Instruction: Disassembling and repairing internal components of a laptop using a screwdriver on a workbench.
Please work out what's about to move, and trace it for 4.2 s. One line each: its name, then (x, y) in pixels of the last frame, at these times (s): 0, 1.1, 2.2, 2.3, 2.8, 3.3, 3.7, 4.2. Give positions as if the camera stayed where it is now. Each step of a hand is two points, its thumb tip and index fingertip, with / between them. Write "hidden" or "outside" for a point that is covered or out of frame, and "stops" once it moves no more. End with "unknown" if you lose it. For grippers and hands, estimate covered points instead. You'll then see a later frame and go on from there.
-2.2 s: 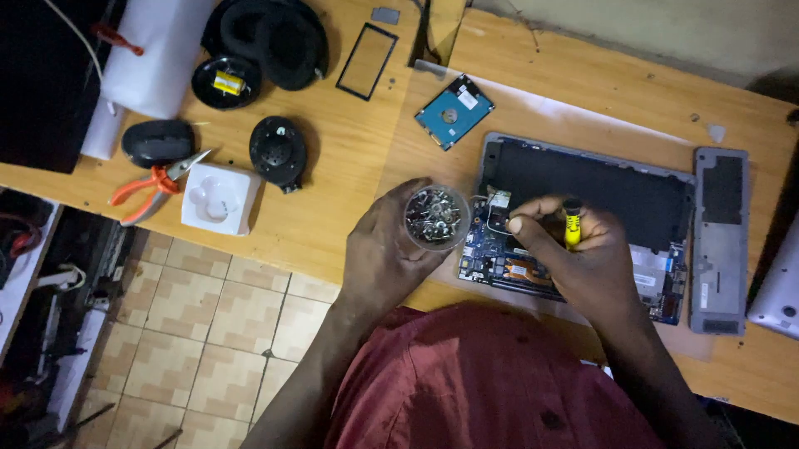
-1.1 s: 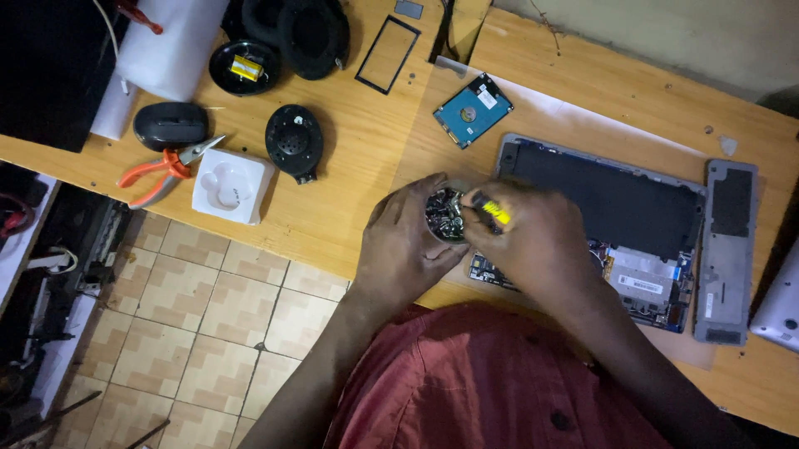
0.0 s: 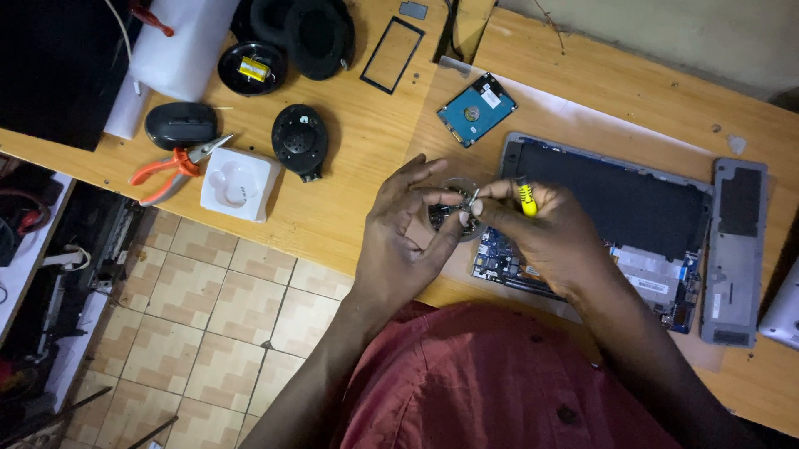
yellow and black screwdriver: (527, 198) (519, 213) (521, 212) (522, 212) (525, 217) (527, 210) (528, 207) (520, 208)
left hand: (464, 214)/(461, 198) (456, 206)/(460, 202) (461, 214)/(460, 197) (461, 214)/(461, 198) (463, 212)/(463, 201) (465, 211)/(461, 205) (481, 255)/(430, 165) (457, 254)/(423, 165)
right hand: (468, 207)/(472, 199) (476, 213)/(473, 199) (475, 206)/(474, 204) (476, 208)/(474, 206) (481, 210)/(474, 215) (479, 203)/(476, 201) (483, 206)/(483, 201) (478, 197)/(476, 189)

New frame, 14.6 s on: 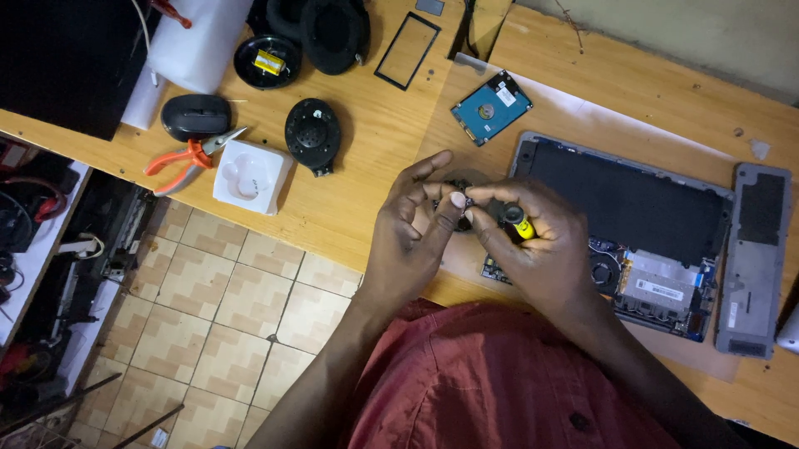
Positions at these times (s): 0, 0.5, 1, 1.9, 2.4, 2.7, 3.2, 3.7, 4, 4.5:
yellow and black screwdriver: (523, 226) (518, 231) (519, 215) (616, 245) (607, 249) (626, 244) (642, 218) (631, 219) (618, 210) (628, 198)
clear plastic cup of screws: (461, 200) (461, 200) (466, 201) (453, 158) stops
left hand: (459, 199)/(461, 200) (459, 202)/(458, 207) (466, 213)/(457, 195) (563, 256)/(566, 234) (549, 251)/(547, 250) (547, 233)/(548, 223) (547, 231)/(552, 222) (542, 229)/(547, 221) (540, 220)/(540, 214) (540, 224)/(533, 206)
right hand: (473, 211)/(473, 189) (475, 208)/(477, 195) (496, 202)/(494, 194) (556, 248)/(568, 226) (556, 248)/(558, 233) (652, 205)/(609, 211) (663, 200)/(669, 209) (642, 200)/(661, 208) (613, 204)/(640, 197) (636, 186)/(662, 187)

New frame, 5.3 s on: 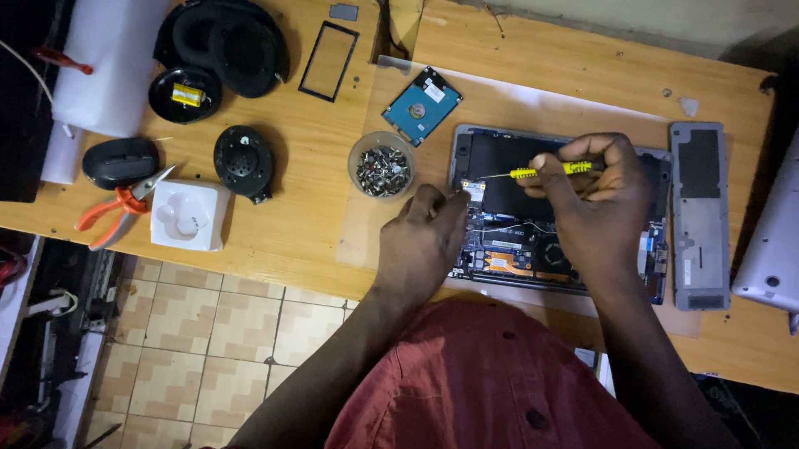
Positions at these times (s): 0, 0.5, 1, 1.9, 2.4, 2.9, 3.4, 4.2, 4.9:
yellow and black screwdriver: (537, 171) (522, 163) (536, 168) (525, 169) (518, 168) (507, 170) stops
left hand: (461, 216)/(465, 197) (457, 221)/(467, 193) (456, 221)/(468, 190) (472, 193)/(472, 183) (470, 192)/(470, 184) (468, 194)/(479, 181) stops
right hand: (541, 157)/(568, 157) (518, 154)/(541, 148) (533, 160)/(554, 155) (518, 165)/(536, 155) (507, 177)/(515, 165) (507, 186)/(499, 171) (504, 187)/(499, 171) (507, 189)/(504, 173) (510, 190)/(498, 169)

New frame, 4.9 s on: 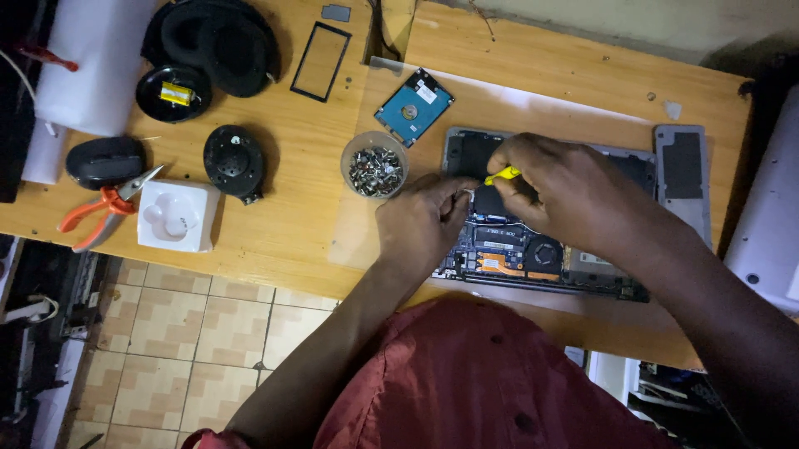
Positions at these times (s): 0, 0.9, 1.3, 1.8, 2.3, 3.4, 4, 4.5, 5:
yellow and black screwdriver: (504, 175) (504, 173) (501, 175) (495, 175) (497, 176) (505, 174) (507, 172) (521, 173) (541, 149)
left hand: (466, 196)/(474, 184) (467, 197)/(472, 182) (465, 197)/(472, 183) (465, 195)/(472, 184) (465, 196)/(472, 185) (466, 199)/(473, 184) (466, 196)/(473, 184) (464, 198)/(470, 179) (464, 209)/(458, 175)
right hand: (507, 190)/(496, 169) (495, 179)/(501, 170) (491, 182)/(508, 172) (492, 185)/(494, 170) (499, 187)/(495, 163) (502, 187)/(504, 166) (499, 188)/(503, 157) (515, 177)/(527, 166) (549, 132)/(573, 131)

